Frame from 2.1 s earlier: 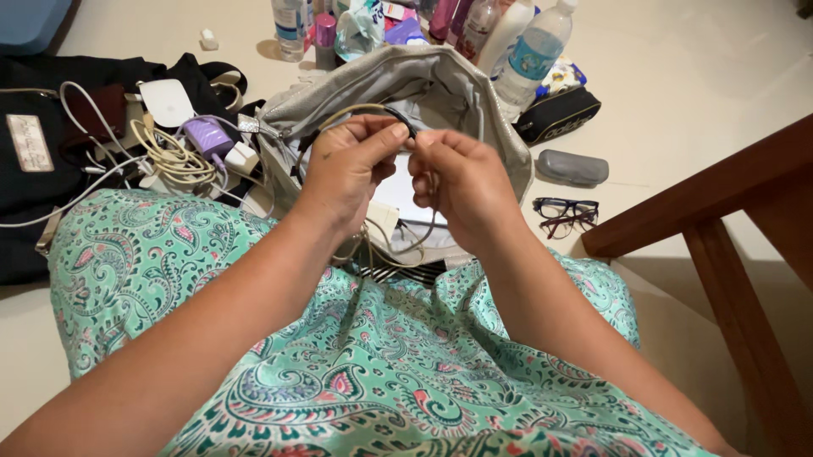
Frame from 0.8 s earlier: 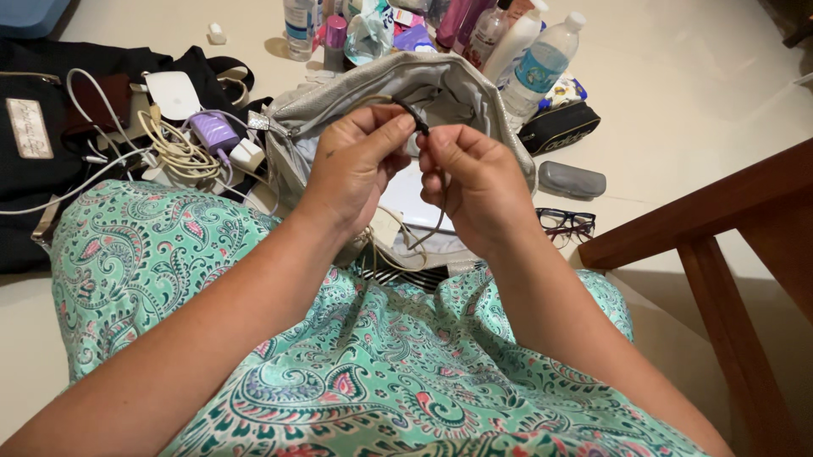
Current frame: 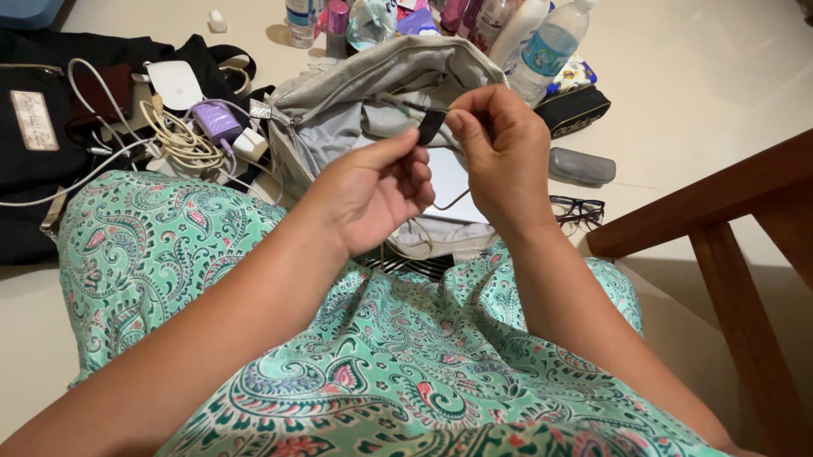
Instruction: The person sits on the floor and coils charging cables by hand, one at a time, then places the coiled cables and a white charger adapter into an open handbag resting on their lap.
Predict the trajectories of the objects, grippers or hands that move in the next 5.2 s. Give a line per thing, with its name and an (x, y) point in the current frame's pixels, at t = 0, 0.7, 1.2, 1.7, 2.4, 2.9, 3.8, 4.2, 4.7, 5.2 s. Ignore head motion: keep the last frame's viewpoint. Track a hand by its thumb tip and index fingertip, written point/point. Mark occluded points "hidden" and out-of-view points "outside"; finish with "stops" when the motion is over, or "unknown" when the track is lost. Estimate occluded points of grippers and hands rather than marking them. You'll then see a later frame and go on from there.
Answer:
beige charging cable with black tape: (432, 122) (423, 132) (421, 136) (426, 142) (422, 142) (422, 143) (412, 146) stops
left hand: (407, 130)/(412, 145) (420, 118)/(412, 118) (409, 116)/(416, 131) (426, 137)/(417, 140) (418, 139)/(401, 144) (419, 135)/(405, 136) (410, 123)/(409, 134) (410, 116)/(406, 128) (410, 117)/(412, 123) (411, 124)/(417, 123)
right hand: (452, 115)/(458, 116) (480, 95)/(464, 98) (424, 143)/(426, 146) (425, 147)/(427, 148) (419, 148)/(423, 150) (420, 148)/(425, 146) (428, 144)/(426, 147) (427, 143)/(428, 147) (426, 136)/(422, 141) (421, 144)/(417, 143)

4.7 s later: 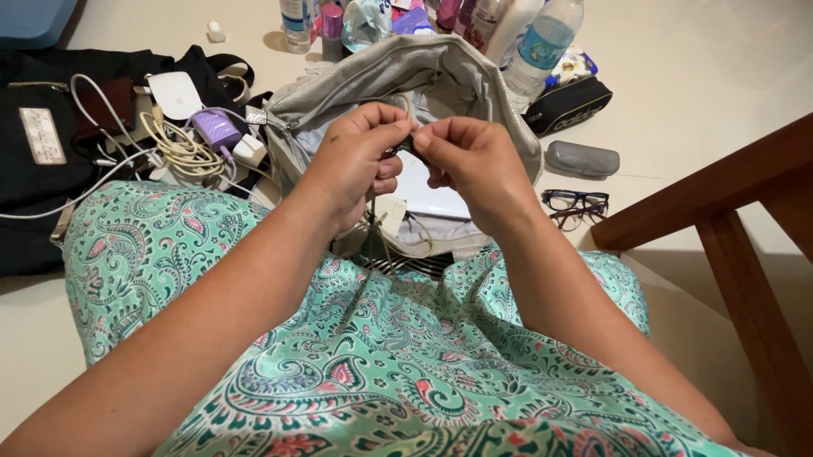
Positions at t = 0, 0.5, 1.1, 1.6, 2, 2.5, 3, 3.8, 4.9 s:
beige charging cable with black tape: (406, 142) (407, 144) (429, 125) (428, 120) (431, 124) (434, 118) (436, 116) (440, 121) (443, 117)
left hand: (403, 120)/(406, 126) (405, 126)/(411, 126) (432, 132)/(413, 139) (420, 127)/(419, 143) (422, 125)/(424, 148) (446, 135)/(430, 116) (427, 113)/(425, 125) (425, 119)/(430, 140) (425, 129)/(439, 140)
right hand: (420, 139)/(416, 144) (415, 146)/(411, 145) (432, 134)/(433, 135) (434, 128)/(432, 126) (440, 127)/(437, 127) (451, 111)/(452, 117) (440, 120)/(451, 114) (446, 124)/(452, 122) (459, 113)/(452, 121)

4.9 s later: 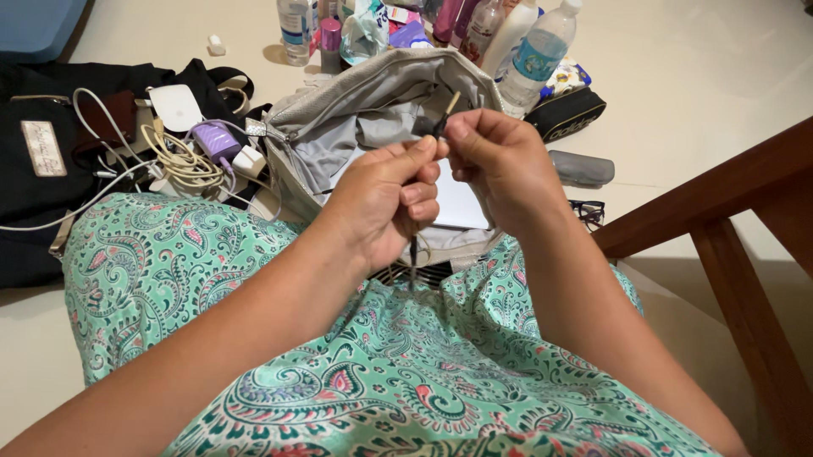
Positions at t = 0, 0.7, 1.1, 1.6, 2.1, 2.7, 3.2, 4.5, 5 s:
beige charging cable with black tape: (440, 129) (430, 125) (428, 131) (438, 132) (445, 141) (447, 152) (448, 116) (430, 135) (430, 128)
left hand: (423, 141)/(436, 152) (421, 118)/(419, 120) (423, 128)/(419, 131) (432, 129)/(430, 127) (435, 141)/(440, 128) (432, 151)/(434, 142) (410, 179)/(417, 167) (424, 141)/(419, 135) (421, 130)/(418, 126)
right hand: (455, 125)/(448, 132) (449, 125)/(446, 130) (439, 138)/(441, 132) (447, 132)/(445, 139) (454, 126)/(448, 138) (459, 123)/(455, 135) (470, 105)/(469, 122) (446, 127)/(444, 149) (445, 124)/(444, 147)

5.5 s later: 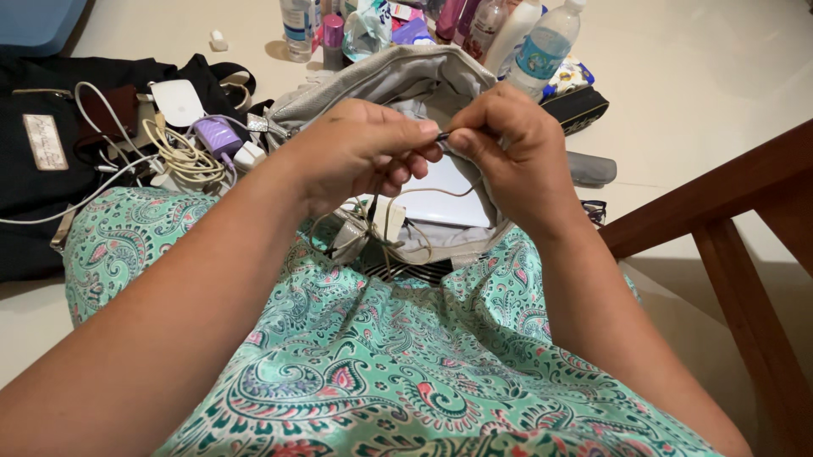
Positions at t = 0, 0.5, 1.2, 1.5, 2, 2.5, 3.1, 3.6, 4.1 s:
beige charging cable with black tape: (442, 137) (441, 138) (426, 143) (427, 143) (435, 130) (433, 135) (428, 116) (425, 144) (417, 153)
left hand: (425, 131)/(429, 154) (437, 138)/(428, 132) (421, 147)/(408, 143) (424, 145)/(407, 145) (436, 144)/(419, 121) (395, 101)/(413, 117) (391, 156)/(383, 134) (393, 137)/(393, 155) (407, 153)/(404, 169)
right hand: (451, 138)/(460, 136) (450, 130)/(452, 143) (444, 132)/(434, 137) (433, 138)/(439, 146) (459, 120)/(452, 140) (460, 125)/(449, 145) (514, 99)/(497, 117) (497, 130)/(491, 138) (425, 147)/(427, 149)

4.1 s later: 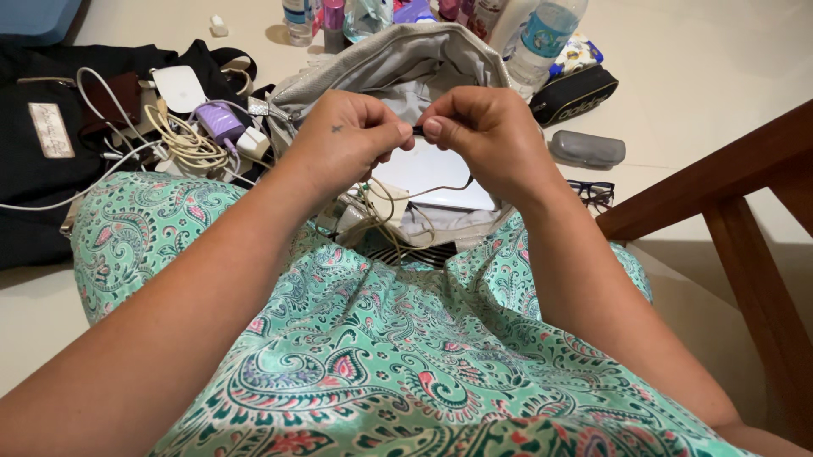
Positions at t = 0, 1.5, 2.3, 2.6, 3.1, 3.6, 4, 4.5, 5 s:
beige charging cable with black tape: (418, 132) (420, 122) (421, 107) (421, 114) (423, 122) (425, 112) (422, 115) (427, 104) (429, 91)
left hand: (407, 132)/(405, 148) (413, 124)/(405, 136) (413, 114)/(406, 89) (411, 114)/(415, 105) (414, 121)/(412, 113) (416, 108)/(407, 111) (417, 105)/(395, 113) (397, 85)/(410, 104) (413, 108)/(408, 116)
right hand: (426, 125)/(428, 128) (430, 110)/(426, 119) (440, 113)/(431, 106) (432, 117)/(425, 112) (430, 119)/(431, 130) (432, 112)/(429, 131) (429, 110)/(428, 118) (448, 101)/(448, 113) (466, 103)/(459, 87)

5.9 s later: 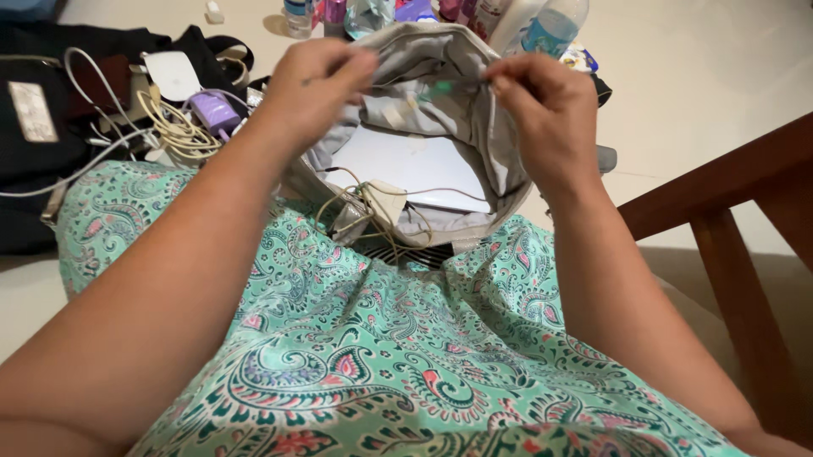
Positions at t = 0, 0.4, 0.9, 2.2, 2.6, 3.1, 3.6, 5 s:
beige charging cable with black tape: (447, 189) (439, 214) (386, 224) (430, 196) (421, 199) (412, 194) (405, 187) (410, 176)
left hand: (375, 59)/(375, 71) (314, 122)/(313, 129) (368, 138)/(368, 145) (413, 181)/(394, 142) (408, 177)/(394, 157) (376, 153)/(381, 157) (398, 159)/(395, 164) (406, 168)/(399, 168)
right hand: (496, 83)/(489, 77) (514, 163)/(506, 153) (396, 206)/(396, 205) (435, 172)/(438, 180) (423, 172)/(423, 180) (429, 176)/(434, 178) (406, 181)/(410, 182) (420, 169)/(426, 174)

